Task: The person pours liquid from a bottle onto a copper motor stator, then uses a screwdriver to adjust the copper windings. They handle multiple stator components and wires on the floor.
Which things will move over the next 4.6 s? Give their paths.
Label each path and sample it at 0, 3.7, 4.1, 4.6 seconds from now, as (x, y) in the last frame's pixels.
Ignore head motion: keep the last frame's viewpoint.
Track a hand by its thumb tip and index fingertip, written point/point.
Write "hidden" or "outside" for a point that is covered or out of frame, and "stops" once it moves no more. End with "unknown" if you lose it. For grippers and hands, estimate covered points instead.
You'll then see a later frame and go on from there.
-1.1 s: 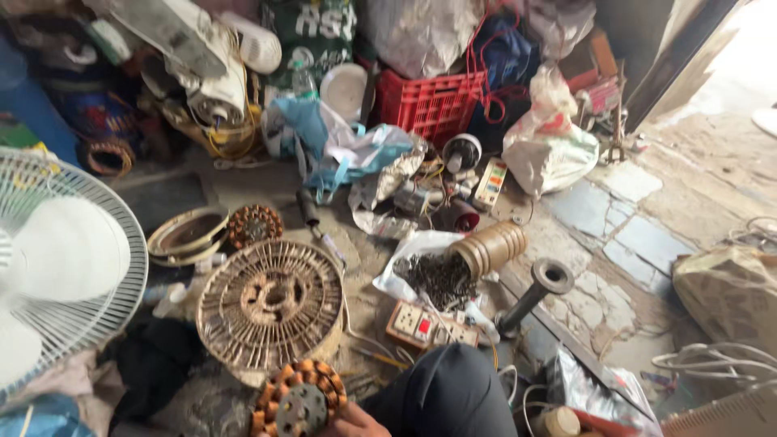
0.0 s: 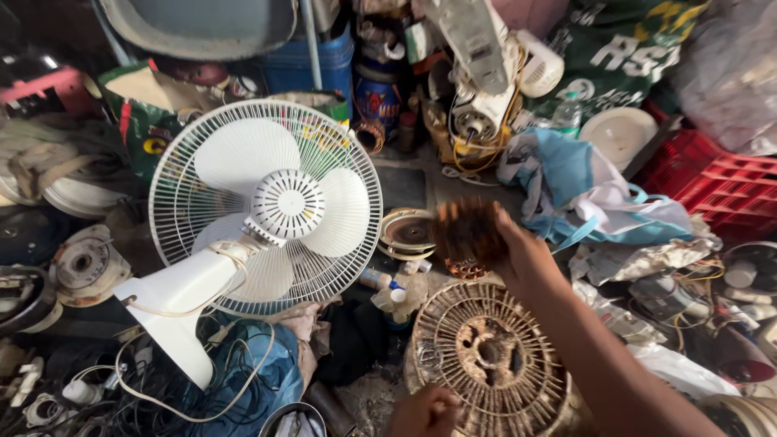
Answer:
dark copper-wound motor stator: (469, 233) (439, 200) stops
left hand: (450, 408)/(445, 405) outside outside outside
right hand: (504, 217)/(485, 216) outside outside outside/(544, 425)

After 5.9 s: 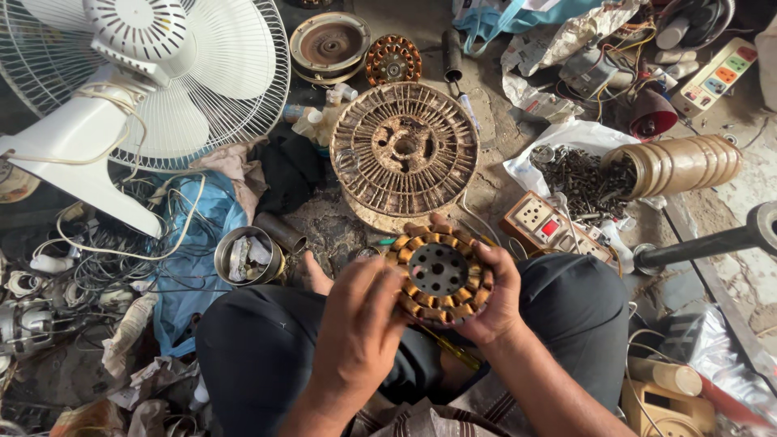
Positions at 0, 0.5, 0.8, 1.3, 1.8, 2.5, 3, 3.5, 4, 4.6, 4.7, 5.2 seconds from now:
copper-wound motor stator with purple-edged rim: (438, 273) (442, 280) (419, 272) (404, 233) (413, 175) (410, 173) (413, 174) (415, 170) stops
left hand: (401, 314)/(393, 274) (391, 290)/(408, 276) (379, 287)/(383, 265) (355, 231)/(363, 230) (378, 156)/(380, 158) (385, 156)/(377, 147) (384, 157)/(382, 145) (434, 209)/(424, 197) (423, 195)/(416, 192) (429, 205)/(425, 201) (420, 202)/(415, 197) (428, 205)/(423, 188)
right hand: (484, 245)/(432, 219) (493, 255)/(439, 213) (470, 240)/(436, 229) (456, 249)/(441, 233) (450, 195)/(445, 190) (441, 178)/(434, 162) (465, 167)/(464, 164) (474, 220)/(471, 219) (458, 214)/(458, 210) (441, 204)/(445, 216) (440, 208)/(444, 219) (486, 191)/(483, 199)

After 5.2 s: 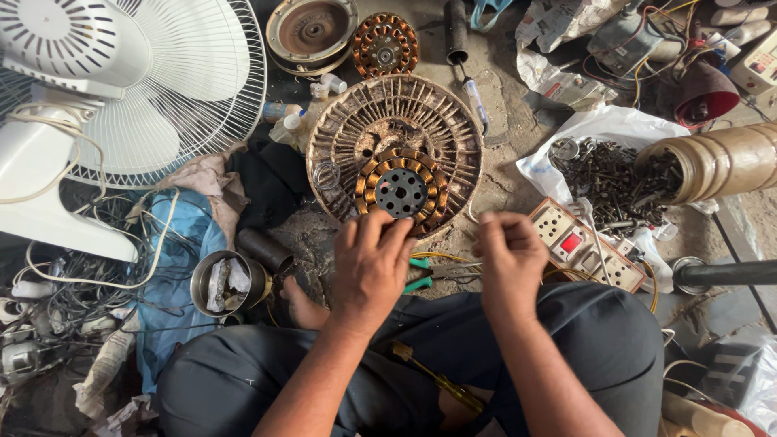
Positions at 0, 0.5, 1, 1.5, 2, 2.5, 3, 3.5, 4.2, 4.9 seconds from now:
copper-wound motor stator with purple-edged rim: (401, 193) (397, 195) (397, 195) (405, 194) (390, 214) (288, 238) (259, 247) (267, 245) (267, 241) (277, 252)
yellow-handled screwdriver: (453, 390) (453, 390) (453, 390) (453, 390) (453, 390) (439, 389) (433, 289) (427, 307) (442, 283) hidden
left hand: (413, 242)/(406, 222) (408, 246)/(405, 238) (413, 251)/(341, 184) (428, 240)/(361, 176) (361, 208)/(355, 189) (274, 233)/(260, 216) (257, 234)/(243, 217) (257, 229)/(255, 213) (258, 229)/(257, 213) (276, 233)/(272, 217)
right hand: (486, 220)/(484, 227) (498, 217)/(484, 214) (443, 238)/(461, 209) (444, 246)/(455, 200) (446, 256)/(458, 204) (438, 416)/(436, 396) (401, 306)/(390, 281) (379, 329)/(376, 288) (389, 281)/(385, 267) (388, 285)/(368, 258)

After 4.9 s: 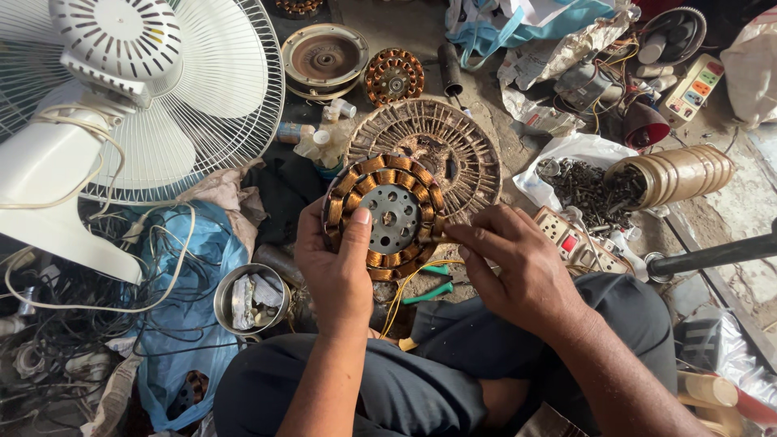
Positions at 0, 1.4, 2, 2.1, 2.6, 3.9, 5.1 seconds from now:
copper-wound motor stator with purple-edged rim: (385, 217) (430, 202) (468, 189) (468, 187) (467, 192) (461, 206) (461, 206)
yellow-handled screwdriver: hidden (495, 204) (493, 210) (495, 205) (509, 204) (519, 413) (519, 413)
left hand: (359, 212)/(349, 199) (410, 177)/(400, 172) (449, 219)/(445, 203) (457, 229)/(451, 215) (443, 211)/(433, 213) (488, 365)/(473, 342) (494, 232)/(494, 213)
right hand: (470, 252)/(452, 228) (463, 209)/(462, 212) (463, 208)/(460, 211) (465, 208)/(461, 210) (478, 202)/(475, 200) (509, 335)/(502, 327) (479, 240)/(478, 236)

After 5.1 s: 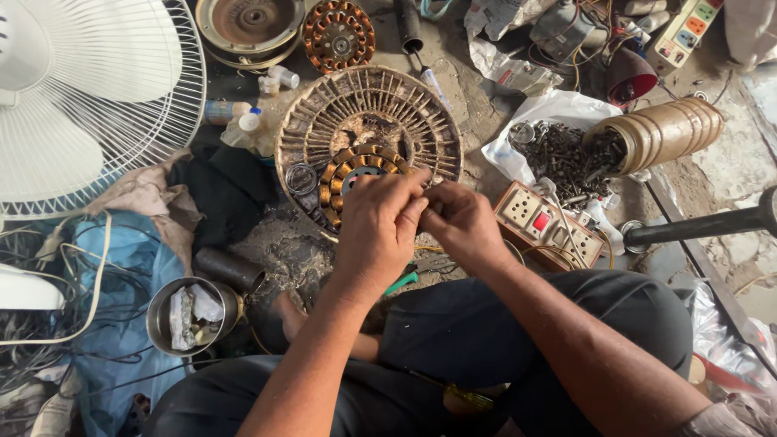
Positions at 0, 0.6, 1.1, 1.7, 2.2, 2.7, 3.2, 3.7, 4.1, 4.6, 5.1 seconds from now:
left hand: (424, 206)/(424, 184) (397, 218)/(409, 202) (414, 202)/(407, 203) (385, 248)/(388, 234) (396, 243)/(390, 235) (385, 214)/(371, 202) (382, 204)/(373, 210) (375, 201)/(370, 199) (374, 227)/(370, 213) (377, 223)/(370, 222) (363, 254)/(342, 215)
right hand: (418, 211)/(417, 206) (439, 206)/(447, 204) (498, 214)/(496, 196) (482, 222)/(465, 216) (457, 225)/(443, 214) (468, 218)/(450, 208) (469, 208)/(454, 196) (383, 224)/(386, 203) (390, 223)/(394, 205) (492, 134)/(489, 132) (526, 195)/(530, 178)

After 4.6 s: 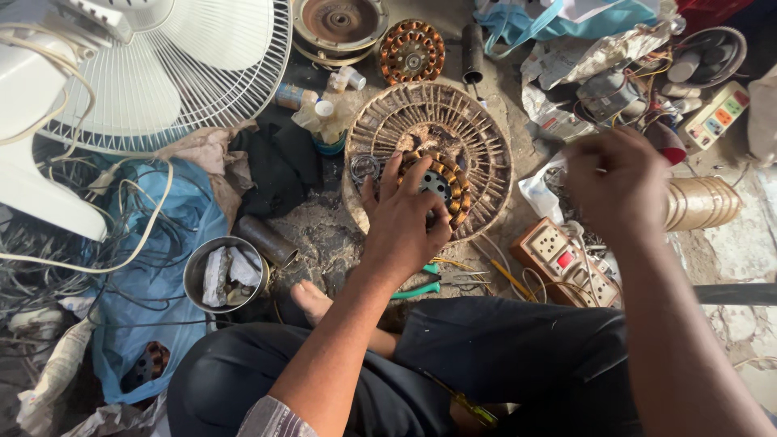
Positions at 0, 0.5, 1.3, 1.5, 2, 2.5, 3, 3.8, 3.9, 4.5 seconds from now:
left hand: (441, 225)/(435, 223) (429, 250)/(417, 210) (403, 227)/(400, 215) (429, 244)/(429, 232) (422, 219)/(420, 214) (476, 225)/(463, 203) (477, 211)/(466, 212) (480, 228)/(472, 224) (478, 226)/(471, 224) (480, 224)/(476, 220)
right hand: (570, 167)/(565, 166) (579, 231)/(584, 216) (584, 229)/(586, 213) (577, 232)/(578, 214) (572, 233)/(573, 214) (562, 234)/(564, 221) (555, 236)/(556, 223) (492, 225)/(492, 205) (498, 227)/(499, 202) (529, 218)/(535, 198)

